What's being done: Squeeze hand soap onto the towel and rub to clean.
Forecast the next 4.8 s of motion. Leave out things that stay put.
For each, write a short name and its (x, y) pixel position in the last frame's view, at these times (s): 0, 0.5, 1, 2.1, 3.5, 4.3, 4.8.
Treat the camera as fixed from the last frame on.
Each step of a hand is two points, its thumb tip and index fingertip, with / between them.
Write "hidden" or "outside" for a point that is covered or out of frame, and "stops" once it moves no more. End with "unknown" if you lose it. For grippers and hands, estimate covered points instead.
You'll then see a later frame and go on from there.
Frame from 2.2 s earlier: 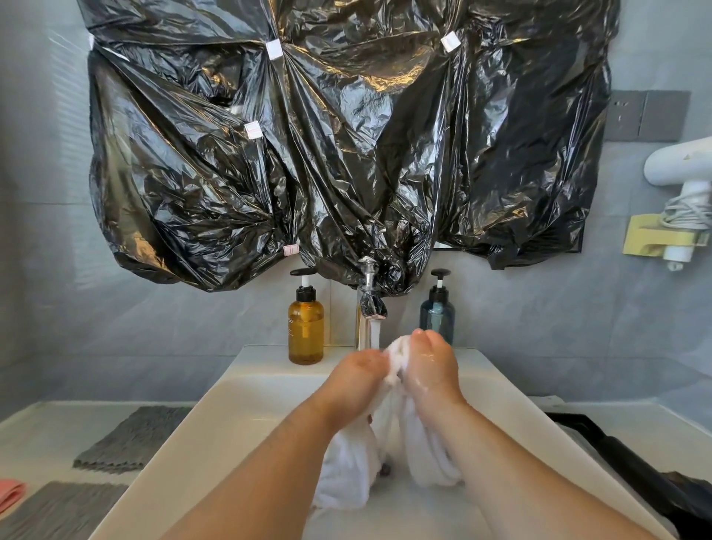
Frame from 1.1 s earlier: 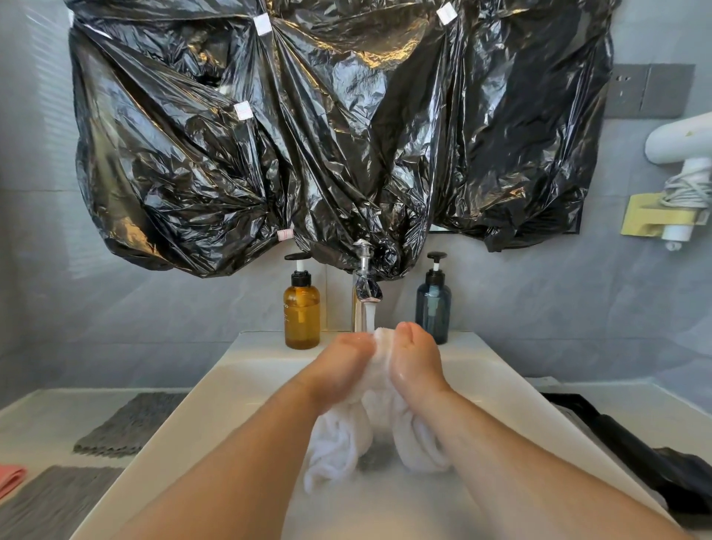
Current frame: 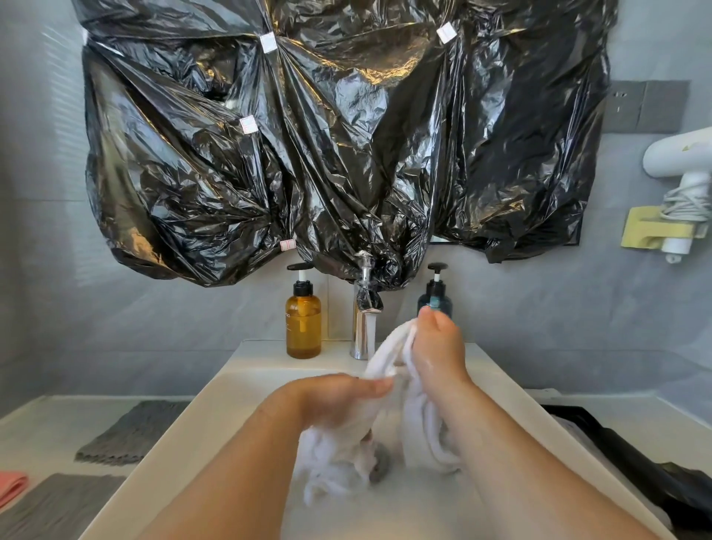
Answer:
wet white towel: (384, 367) (380, 402) (392, 416) (383, 379) (381, 378) (395, 407) (365, 366)
left hand: (394, 389)/(386, 412) (344, 366)/(338, 360) (326, 366)/(330, 358) (374, 357)/(387, 380) (388, 404)/(376, 408) (349, 371)/(355, 365) (343, 329)/(354, 347)
right hand: (428, 310)/(422, 334) (381, 356)/(388, 379) (364, 399)/(355, 379) (408, 342)/(403, 344) (411, 317)/(411, 343) (359, 356)/(363, 377) (380, 325)/(367, 357)

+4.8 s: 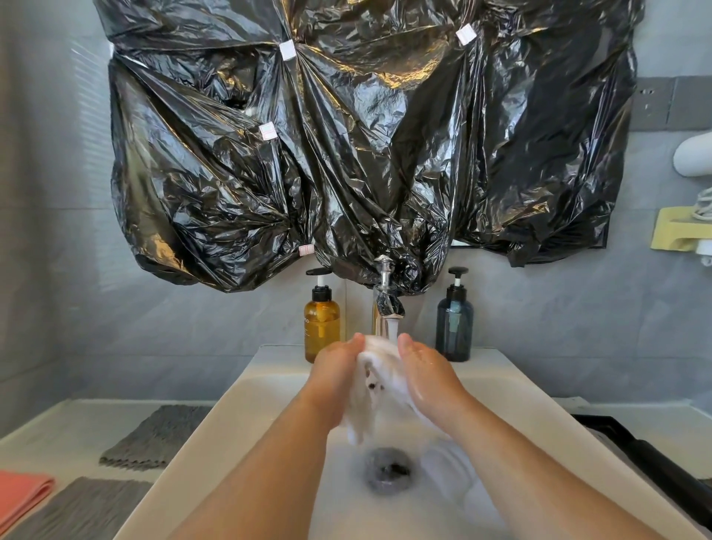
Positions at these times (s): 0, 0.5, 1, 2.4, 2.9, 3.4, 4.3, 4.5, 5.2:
wet white towel: (387, 373) (396, 420) (417, 390) (377, 390) (398, 381) (411, 408) (410, 401) (414, 419) (403, 404)
left hand: (364, 335)/(375, 353) (388, 366)/(407, 383) (377, 343)/(381, 363) (352, 329)/(371, 345) (368, 339)/(385, 357) (389, 360)/(395, 371) (358, 341)/(356, 339) (348, 336)/(351, 337) (391, 358)/(402, 372)
right hand: (402, 331)/(388, 363) (403, 357)/(405, 356) (382, 361)/(375, 364) (386, 346)/(372, 357) (413, 341)/(398, 361) (424, 332)/(406, 354) (376, 369)/(375, 364) (377, 385)/(374, 366) (422, 340)/(406, 366)

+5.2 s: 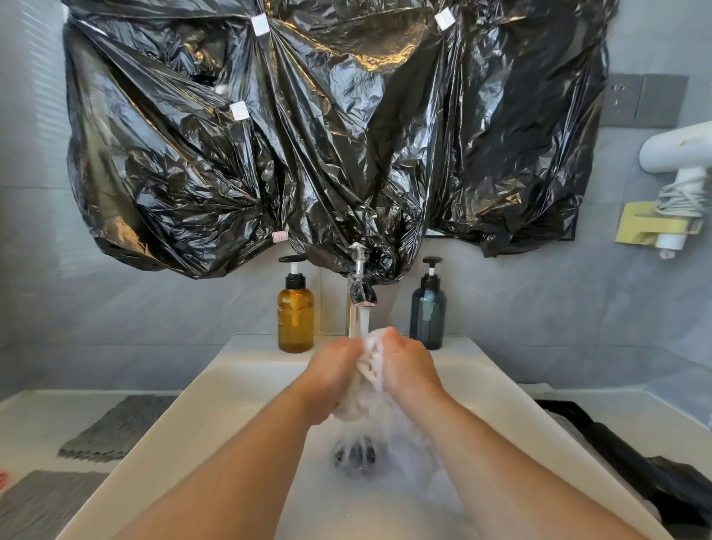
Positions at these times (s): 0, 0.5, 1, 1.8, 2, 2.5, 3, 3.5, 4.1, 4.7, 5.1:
wet white towel: (373, 390) (366, 386) (368, 365) (350, 392) (339, 397) (392, 414) (366, 331) (351, 361) (359, 391) (350, 377) (360, 365)
left hand: (362, 345)/(373, 359) (346, 320)/(363, 339) (331, 325)/(337, 337) (306, 333)/(316, 346) (296, 344)/(306, 361) (334, 421)/(326, 389) (362, 353)/(360, 370) (328, 332)/(351, 319) (342, 353)/(340, 371) (337, 338)/(336, 359) (345, 355)/(344, 362)
right hand: (393, 327)/(377, 353) (384, 330)/(364, 346) (378, 335)/(367, 344) (360, 371)/(358, 366) (347, 386)/(346, 379) (398, 395)/(397, 388) (384, 308)/(379, 291) (408, 364)/(370, 390) (369, 366)/(362, 379) (370, 345)/(354, 364) (364, 327)/(349, 320)

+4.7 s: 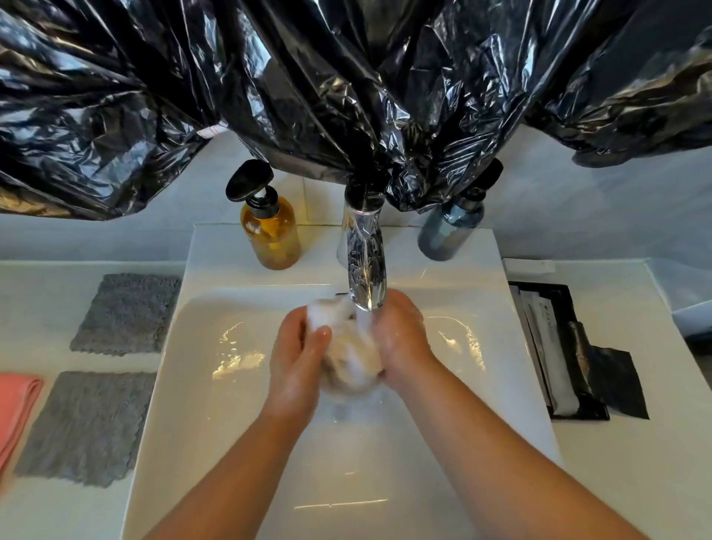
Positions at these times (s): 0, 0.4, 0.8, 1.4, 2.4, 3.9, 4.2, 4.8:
wet white towel: (347, 347) (358, 358) (360, 349) (353, 350) (357, 351) (366, 361) (362, 372) (355, 357)
left hand: (331, 318)/(331, 312) (341, 317)/(339, 314) (350, 322)/(360, 327) (320, 296)/(334, 312) (337, 303)/(351, 316) (365, 334)/(359, 313) (354, 351)/(370, 330) (332, 333)/(340, 316)
right hand: (372, 298)/(351, 304) (365, 318)/(347, 316) (379, 302)/(374, 329) (363, 347)/(346, 332) (375, 323)/(370, 309) (382, 303)/(381, 323) (381, 324)/(384, 304) (373, 328)/(387, 313)

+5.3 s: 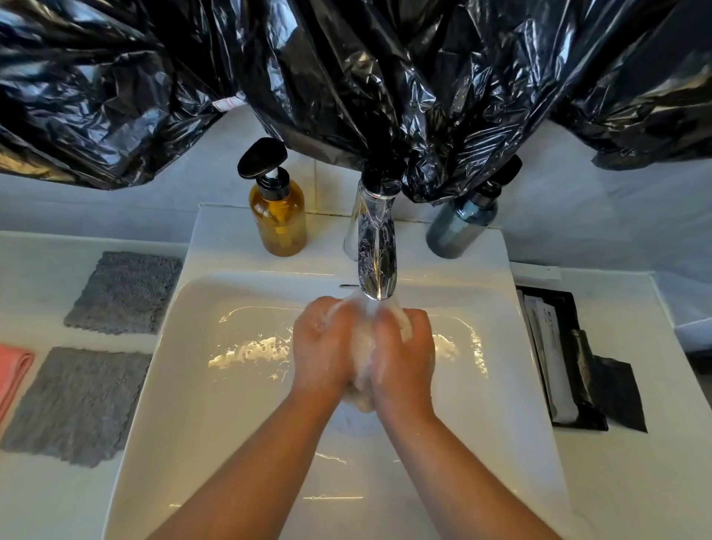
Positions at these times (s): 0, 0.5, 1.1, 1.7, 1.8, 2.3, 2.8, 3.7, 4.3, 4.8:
wet white towel: (363, 347) (362, 339) (353, 356) (362, 355) (363, 352) (364, 355) (363, 364) (354, 342) (350, 333) (364, 337)
left hand: (353, 308)/(343, 326) (362, 338)/(331, 296) (345, 304)/(337, 318) (344, 303)/(345, 311) (348, 303)/(352, 297) (353, 321)/(348, 331) (350, 350)/(364, 318) (330, 320)/(338, 324) (336, 300)/(339, 308) (362, 320)/(348, 297)
right hand: (382, 311)/(382, 315) (369, 299)/(357, 302) (372, 304)/(368, 319) (384, 319)/(379, 294) (377, 336)/(385, 297) (391, 301)/(379, 320) (397, 299)/(391, 285) (387, 304)/(387, 318) (377, 299)/(376, 320) (389, 298)/(378, 286)

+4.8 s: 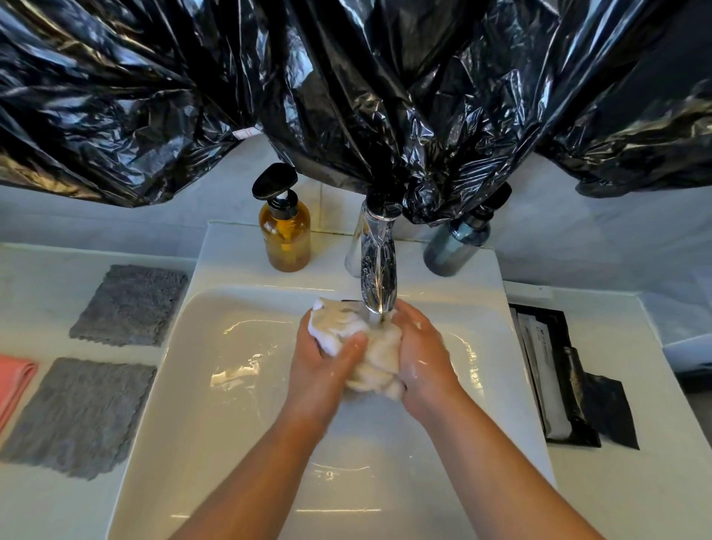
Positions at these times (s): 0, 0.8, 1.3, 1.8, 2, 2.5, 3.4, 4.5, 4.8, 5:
wet white towel: (365, 351) (356, 341) (366, 359) (355, 366) (346, 387) (368, 370) (368, 346) (366, 350) (366, 359) (363, 361)
left hand: (364, 333)/(351, 312) (352, 324)/(343, 312) (357, 314)/(358, 328) (336, 334)/(332, 349) (345, 331)/(354, 346) (357, 358)/(355, 324) (361, 349)/(339, 316) (352, 333)/(339, 310) (345, 321)/(350, 327) (358, 325)/(355, 332)
right hand: (389, 313)/(379, 302) (388, 298)/(378, 317) (381, 347)/(385, 337) (371, 319)/(362, 326) (355, 345)/(350, 330) (393, 347)/(379, 335) (388, 324)/(376, 320) (391, 331)/(387, 311) (394, 328)/(377, 330) (382, 324)/(367, 334)

